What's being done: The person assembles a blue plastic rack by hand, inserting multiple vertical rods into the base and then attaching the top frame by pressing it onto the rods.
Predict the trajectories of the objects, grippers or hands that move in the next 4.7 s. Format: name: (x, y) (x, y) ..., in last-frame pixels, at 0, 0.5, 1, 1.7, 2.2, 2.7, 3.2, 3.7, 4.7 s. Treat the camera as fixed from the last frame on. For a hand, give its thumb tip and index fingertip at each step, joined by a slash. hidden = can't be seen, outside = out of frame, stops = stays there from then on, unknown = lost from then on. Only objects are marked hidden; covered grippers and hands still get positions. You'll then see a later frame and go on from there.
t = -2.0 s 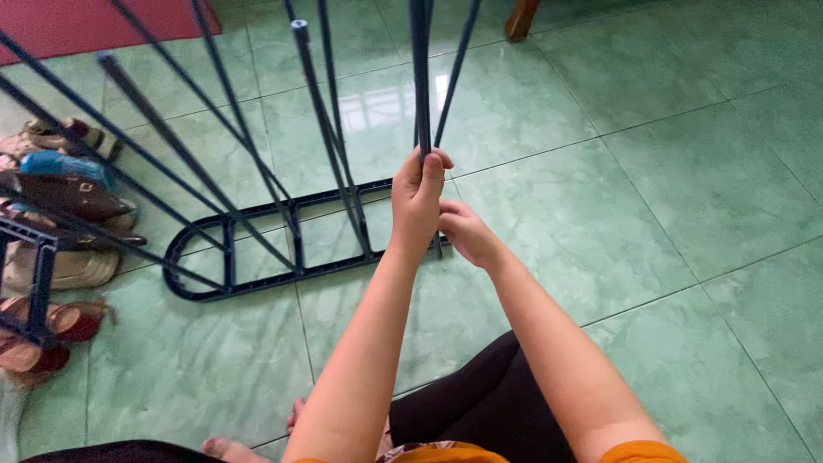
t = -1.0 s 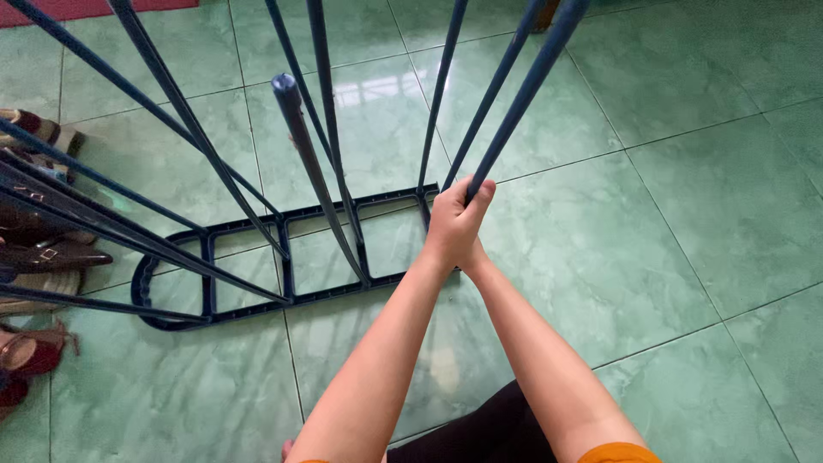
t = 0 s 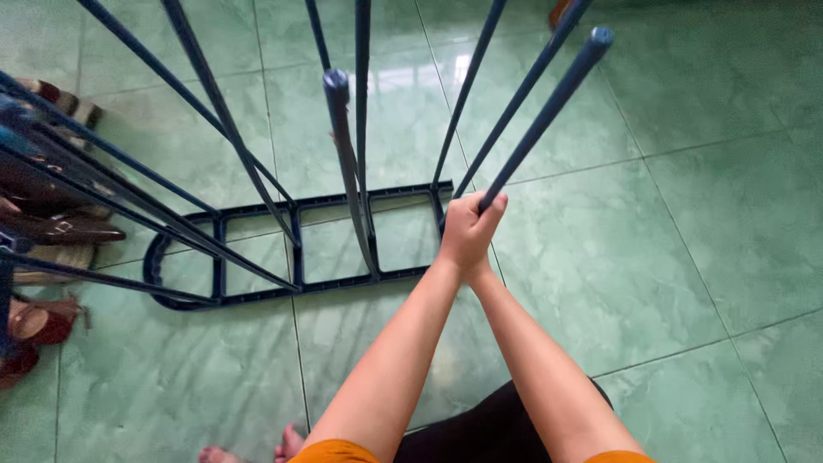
blue rack base frame with rods: (301, 247) (295, 256) (295, 256) (295, 256) (295, 256) (296, 258) (326, 268) (332, 252) (342, 245)
blue rod: (534, 135) (532, 173) (499, 190) (474, 248) (515, 207) (494, 263) stops
left hand: (504, 196)/(488, 221) (549, 151)/(512, 181) (517, 167)/(502, 196) (495, 204)/(494, 215) (488, 253)/(473, 214) (350, 310)/(347, 298) (301, 288)/(263, 263) (205, 344)/(201, 332) outside
right hand: (503, 202)/(485, 218) (497, 172)/(477, 173) (503, 185)/(489, 190) (496, 201)/(479, 214) (454, 221)/(471, 226) (373, 303)/(394, 298) (376, 263)/(380, 261) (256, 329)/(264, 318) (32, 273)/(34, 283)

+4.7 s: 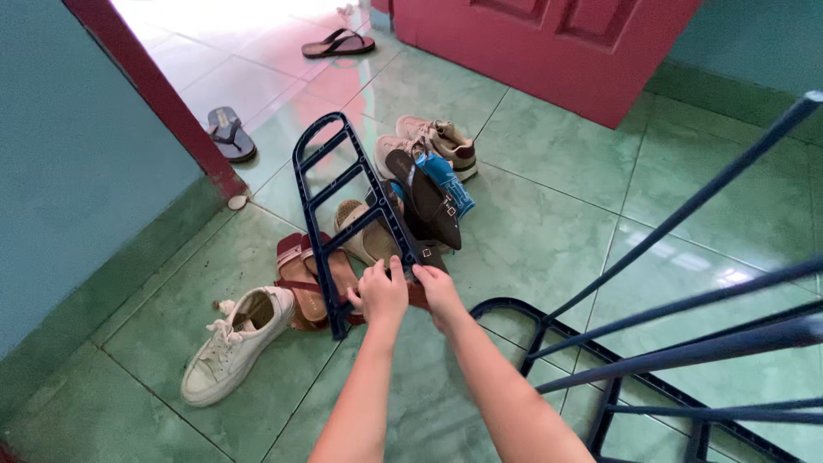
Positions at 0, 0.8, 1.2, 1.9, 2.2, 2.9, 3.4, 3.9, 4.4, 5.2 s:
blue ladder-shaped top frame: (350, 212) (289, 293) (320, 213) (326, 293) (374, 298) (768, 435) outside outside outside outside
left hand: (397, 261)/(385, 262) outside/(456, 453) outside (410, 354)/(333, 370) (395, 385)/(353, 369) outside unknown
right hand: (416, 266)/(407, 271) outside outside outside outside unknown

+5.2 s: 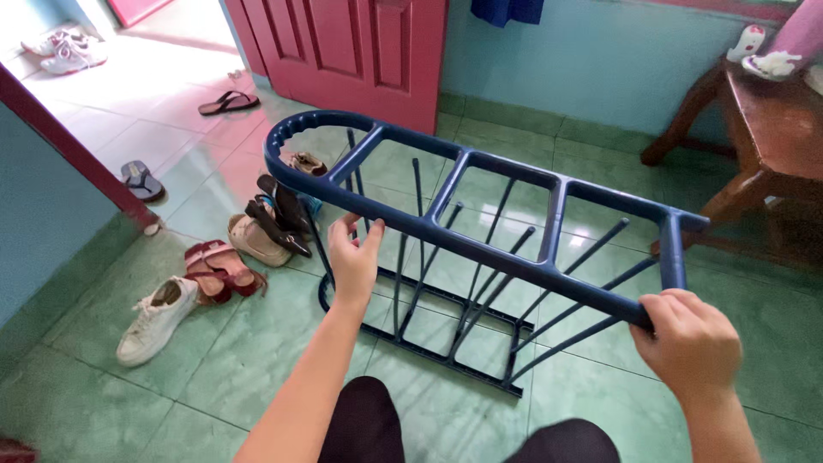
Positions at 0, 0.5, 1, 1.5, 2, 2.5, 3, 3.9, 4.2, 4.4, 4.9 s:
blue ladder-shaped top frame: (476, 206) (457, 198) (440, 193) (438, 195) (438, 202) (437, 200) (435, 195) (441, 199) (443, 201) (432, 198) (485, 142)
left hand: (380, 226)/(362, 217) (344, 221)/(320, 212) (305, 213)/(309, 204) (306, 208)/(310, 204) (302, 206)/(306, 209) (308, 204)/(310, 205) (309, 207)/(310, 206) (316, 211)/(317, 214) (311, 215)/(315, 213) (317, 219)/(315, 214) (446, 219)/(404, 185)
right hand: (640, 317)/(648, 310) (614, 299)/(621, 293) (601, 291)/(607, 285) (601, 292)/(607, 286) (607, 294)/(613, 289) (582, 307)/(592, 296) (534, 304)/(549, 270) (401, 252)/(409, 235) (399, 277)/(405, 267) (413, 255)/(425, 227) (480, 209)/(498, 194)

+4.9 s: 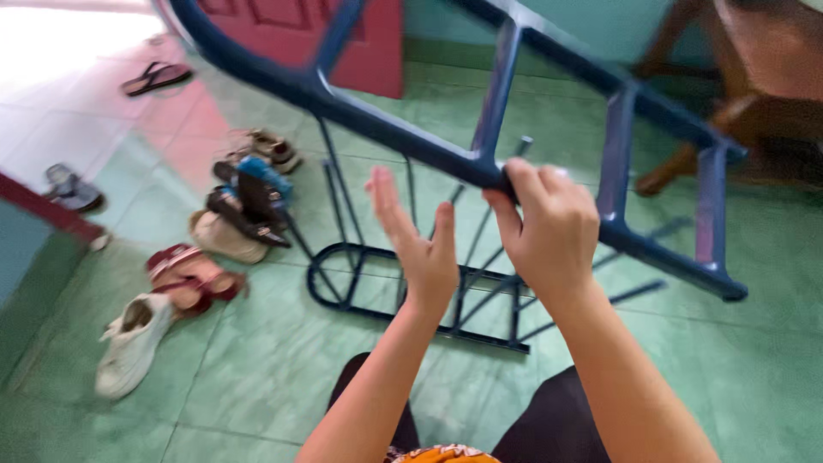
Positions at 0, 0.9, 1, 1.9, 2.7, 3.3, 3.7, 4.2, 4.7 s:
blue rack base frame with rods: (411, 296) (411, 296) (411, 296) (434, 284) (432, 286) (448, 291) (441, 277) (470, 187) (646, 229)
blue ladder-shaped top frame: (495, 109) (726, 303) (704, 317) (615, 425) stops
left hand: (444, 205)/(387, 171) (601, 343)/(590, 307) (585, 352)/(575, 318) (443, 326)/(441, 334) (421, 312)/(415, 316) (440, 273)/(440, 271) (450, 251)/(455, 255) (484, 275)/(461, 245) (514, 289)/(508, 265)
right hand: (486, 190)/(508, 168) (719, 341)/(709, 345) (689, 361)/(677, 361) (525, 354)/(533, 352) (494, 358)/(502, 336) (524, 319)/(523, 316) (511, 318)/(530, 317) (548, 272)/(571, 286) (696, 271)/(692, 292)

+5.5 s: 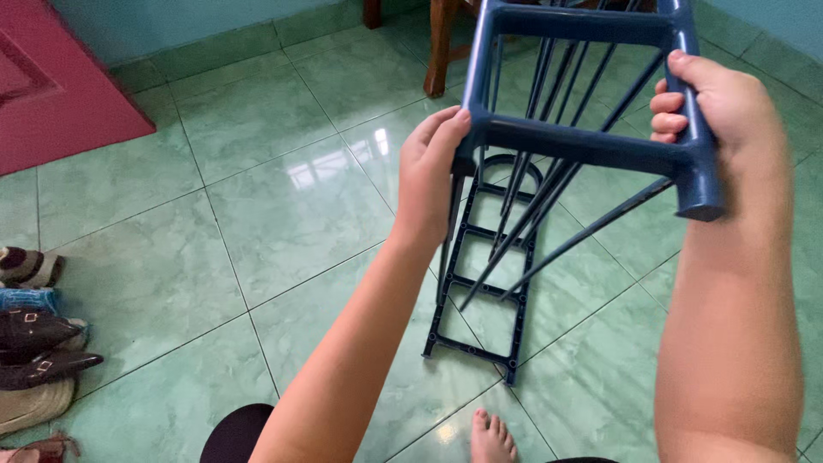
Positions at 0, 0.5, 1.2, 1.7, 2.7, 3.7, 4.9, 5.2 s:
blue rack base frame with rods: (579, 64) (584, 93) (542, 95) (520, 61) (483, 74) (458, 60) (380, 88) (394, 119)
blue ladder-shaped top frame: (486, 264) (486, 264) (486, 264) (486, 264) (486, 264) (460, 239) (416, 253) (416, 253)
blue rod: (592, 231) (592, 231) (570, 230) (534, 245) hidden hidden hidden hidden
left hand: (459, 117)/(475, 110) (450, 158)/(482, 134) (451, 181)/(456, 171) (416, 155)/(394, 128) (525, 188)/(429, 149) (423, 178)/(349, 117) (271, 223)/(218, 176) (290, 249)/(225, 198)
right hand: (675, 59)/(665, 88) (677, 86)/(664, 109) (618, 157)/(574, 169) (549, 185)/(528, 207) (518, 198)/(524, 185) (440, 298)/(439, 307) (544, 122)/(540, 128) (535, 138)/(534, 141)

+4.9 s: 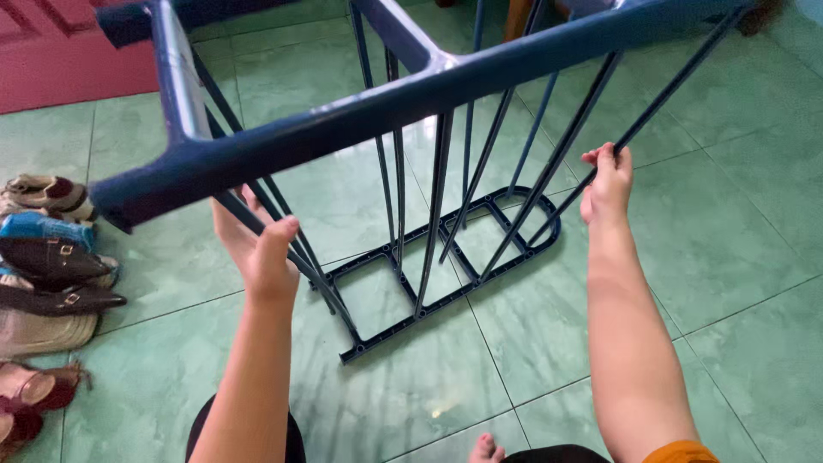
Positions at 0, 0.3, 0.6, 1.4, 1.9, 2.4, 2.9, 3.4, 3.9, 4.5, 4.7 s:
blue rack base frame with rods: (431, 90) (440, 125) (429, 130) (461, 117) (440, 125) (429, 115) (437, 88) (453, 123) (460, 145) (454, 201) (452, 206)
left hand: (290, 227)/(244, 170) (305, 258)/(247, 194) (297, 262)/(233, 198) (315, 247)/(262, 184) (304, 242)/(256, 192) (311, 252)/(275, 205) (282, 231)/(291, 187) (325, 257)/(342, 244) (316, 214)/(327, 210) (359, 232)/(367, 226) (362, 249)/(372, 243)
right hand: (607, 147)/(602, 154) (594, 163)/(591, 165) (592, 160)/(589, 166) (603, 152)/(597, 154) (601, 160)/(598, 152) (580, 185)/(580, 184) (645, 142)/(639, 142) (601, 200)/(595, 205) (655, 156)/(645, 159) (610, 220)/(610, 212) (595, 232)/(597, 221)

